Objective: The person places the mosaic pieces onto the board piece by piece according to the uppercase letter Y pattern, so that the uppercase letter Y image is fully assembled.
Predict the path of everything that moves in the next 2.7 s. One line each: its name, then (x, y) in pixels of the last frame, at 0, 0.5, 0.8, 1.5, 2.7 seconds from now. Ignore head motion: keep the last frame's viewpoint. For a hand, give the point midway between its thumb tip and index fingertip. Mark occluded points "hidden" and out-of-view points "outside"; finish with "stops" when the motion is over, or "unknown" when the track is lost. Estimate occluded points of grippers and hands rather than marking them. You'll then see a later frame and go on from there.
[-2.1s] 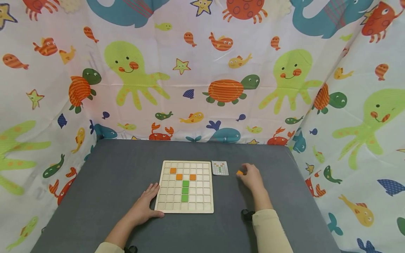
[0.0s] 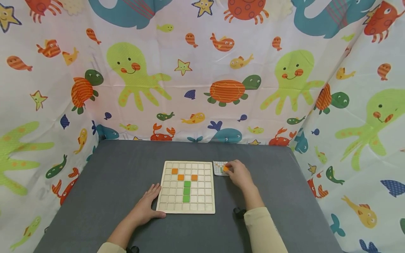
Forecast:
orange square mosaic tile: (226, 169) (217, 169) (213, 169) (204, 169) (201, 171)
right hand: (227, 169) (218, 168) (213, 169) (205, 169) (201, 172)

